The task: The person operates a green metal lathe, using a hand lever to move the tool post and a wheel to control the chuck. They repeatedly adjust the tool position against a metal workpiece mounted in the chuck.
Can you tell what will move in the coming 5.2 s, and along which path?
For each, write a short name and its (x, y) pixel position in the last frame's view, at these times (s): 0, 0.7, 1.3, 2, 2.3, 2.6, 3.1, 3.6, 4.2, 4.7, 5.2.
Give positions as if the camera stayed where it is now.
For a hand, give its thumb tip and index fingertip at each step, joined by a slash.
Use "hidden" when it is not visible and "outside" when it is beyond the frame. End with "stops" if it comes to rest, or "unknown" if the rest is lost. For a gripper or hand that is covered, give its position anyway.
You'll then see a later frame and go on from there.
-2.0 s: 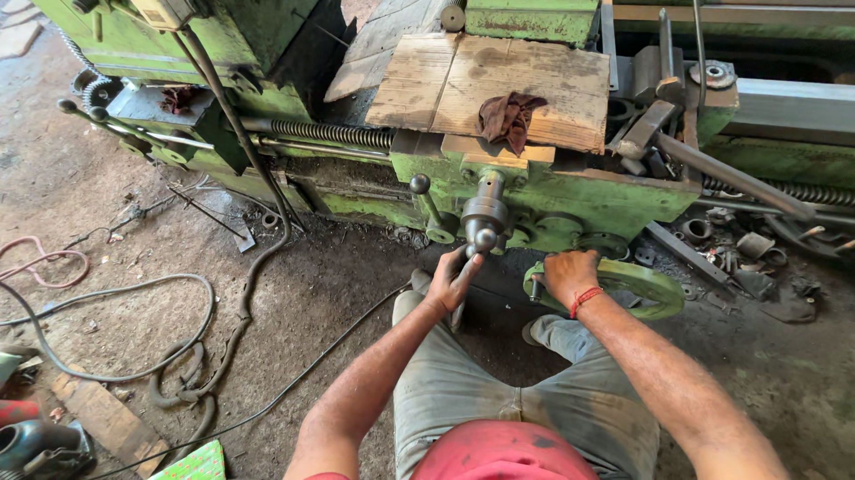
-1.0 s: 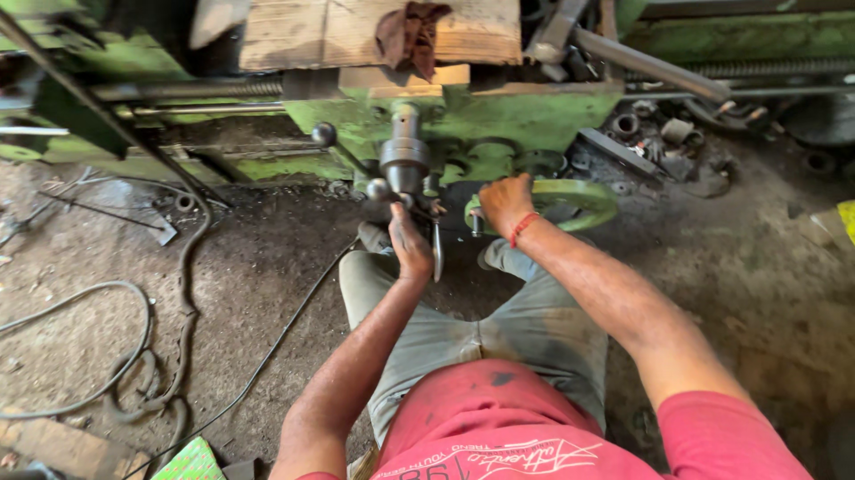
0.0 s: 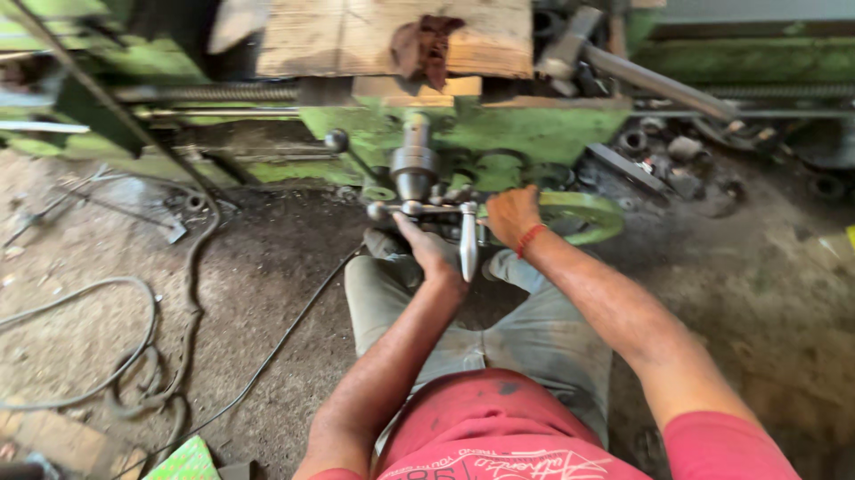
steel ball crank handle: (418, 209) (416, 207) (418, 197) (398, 202) (403, 208) (406, 209) (415, 212) (415, 212) (408, 221) (412, 216) (418, 210)
left hand: (396, 211)/(432, 200) (434, 198)/(468, 198) (450, 212)/(423, 220) (390, 214)/(413, 208) (374, 226)/(408, 211) (371, 234)/(408, 215) (398, 235)/(392, 216) (423, 223)/(419, 220) (434, 218)/(430, 231) (438, 208)/(443, 215) (440, 195)/(453, 212)
right hand: (478, 223)/(498, 212) (491, 212)/(499, 208) (480, 222)/(500, 210) stops

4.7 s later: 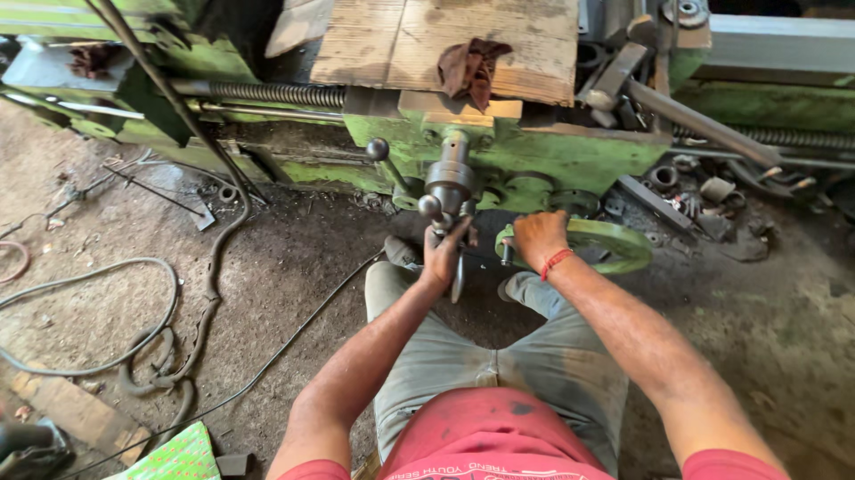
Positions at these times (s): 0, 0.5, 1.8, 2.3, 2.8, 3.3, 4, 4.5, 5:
left hand: (466, 220)/(471, 228) (471, 207)/(482, 226) (468, 217)/(460, 231) (419, 219)/(435, 216) (397, 240)/(434, 225) (428, 236)/(426, 212) (460, 225)/(459, 234) (471, 217)/(474, 231) (470, 201)/(482, 214)
right hand: (504, 245)/(524, 237) (507, 244)/(526, 235) (502, 247)/(523, 237) (503, 245)/(524, 238) (504, 247)/(526, 240) (506, 249)/(527, 242) (503, 246)/(524, 239) (504, 245)/(526, 237) (516, 231)/(524, 235)

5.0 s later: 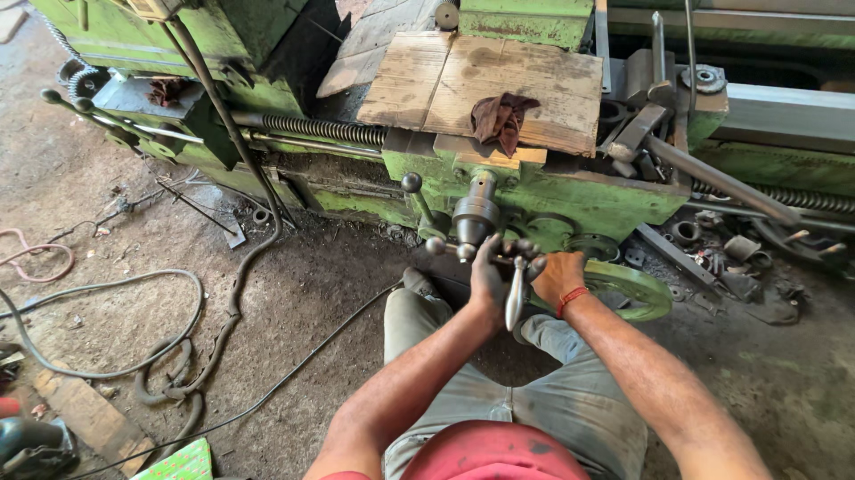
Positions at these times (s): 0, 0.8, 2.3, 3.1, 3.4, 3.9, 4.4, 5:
left hand: (494, 236)/(505, 248) (466, 257)/(448, 262) (477, 265)/(472, 265) (492, 257)/(490, 266) (497, 245)/(495, 264) (524, 250)/(522, 256) (477, 258)/(474, 266) (420, 267)/(454, 256)
right hand: (536, 269)/(543, 275) (525, 284)/(544, 279) (525, 285)/(546, 280) (525, 285)/(545, 278) (528, 284)/(544, 279) (529, 282)/(541, 280) (524, 287)/(544, 280) (522, 283)/(541, 277)

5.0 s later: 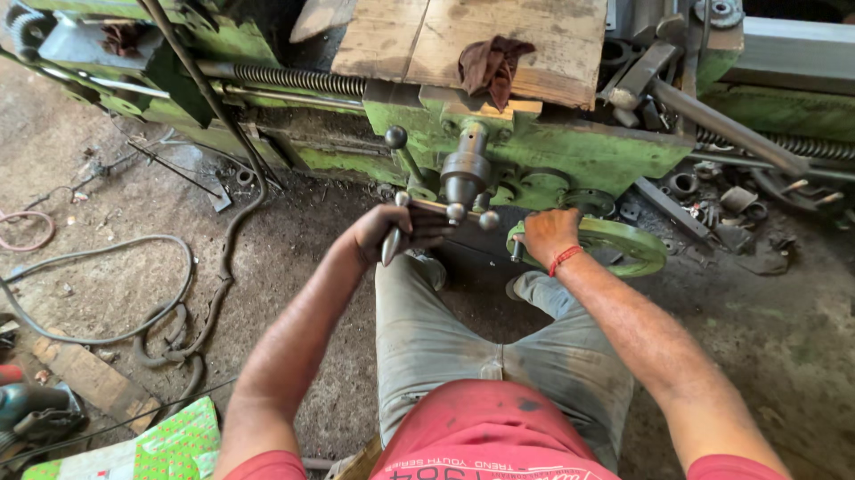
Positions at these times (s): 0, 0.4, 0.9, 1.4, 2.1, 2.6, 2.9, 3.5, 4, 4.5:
left hand: (405, 227)/(442, 213) (425, 239)/(437, 219) (465, 227)/(455, 221) (474, 215)/(475, 222) (508, 206)/(513, 214) (468, 211)/(465, 219) (433, 224)/(428, 219) (400, 240)/(438, 223) (460, 238)/(443, 221) (464, 223)/(469, 226)

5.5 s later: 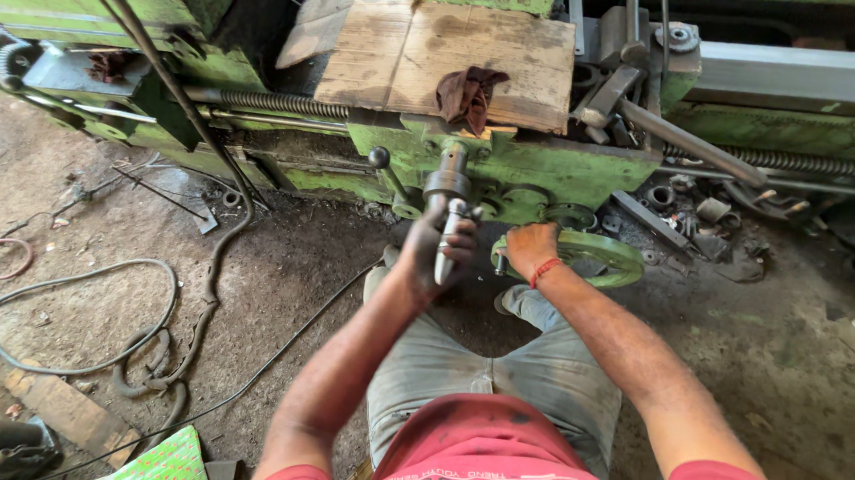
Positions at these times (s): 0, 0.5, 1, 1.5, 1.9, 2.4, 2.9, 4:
steel ball crank handle: (452, 220) (402, 212) (465, 229) (484, 217) (479, 205) (458, 209) (448, 215) (438, 221)
left hand: (442, 193)/(472, 213) (404, 215)/(386, 187) (460, 237)/(458, 234) (483, 238)/(473, 228) (493, 220)/(481, 215) (482, 199)/(480, 202) (460, 190)/(472, 211) (414, 232)/(439, 224)
right hand: (498, 256)/(517, 249) (503, 246)/(515, 241) (508, 261)/(542, 253) (522, 253)/(551, 237) (521, 241)/(545, 217) (510, 235)/(532, 213) (508, 217)/(513, 207) (506, 251)/(527, 243)

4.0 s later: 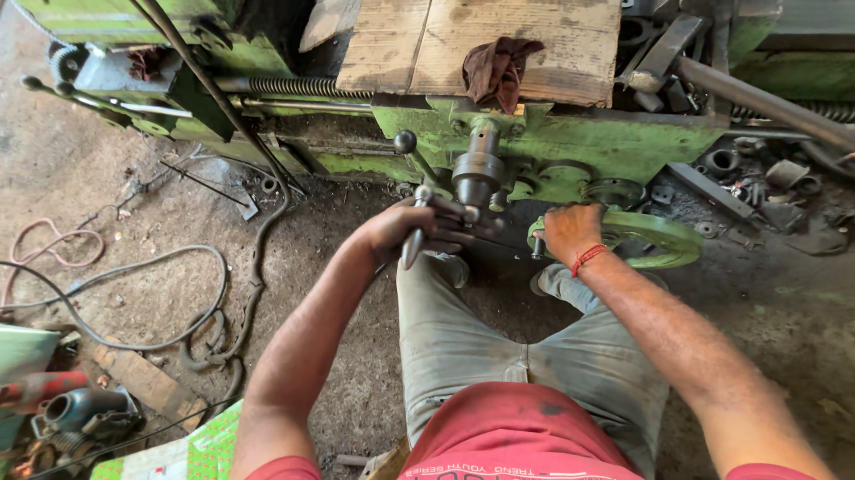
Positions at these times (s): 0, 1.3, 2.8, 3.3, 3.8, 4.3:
steel ball crank handle: (458, 211) (472, 214) (459, 217) (464, 211) (468, 212) (482, 206)
left hand: (432, 224)/(460, 213) (484, 199)/(520, 213) (432, 240)/(444, 225) (475, 223)/(473, 216) (472, 197)/(528, 207) (472, 180)/(505, 193)

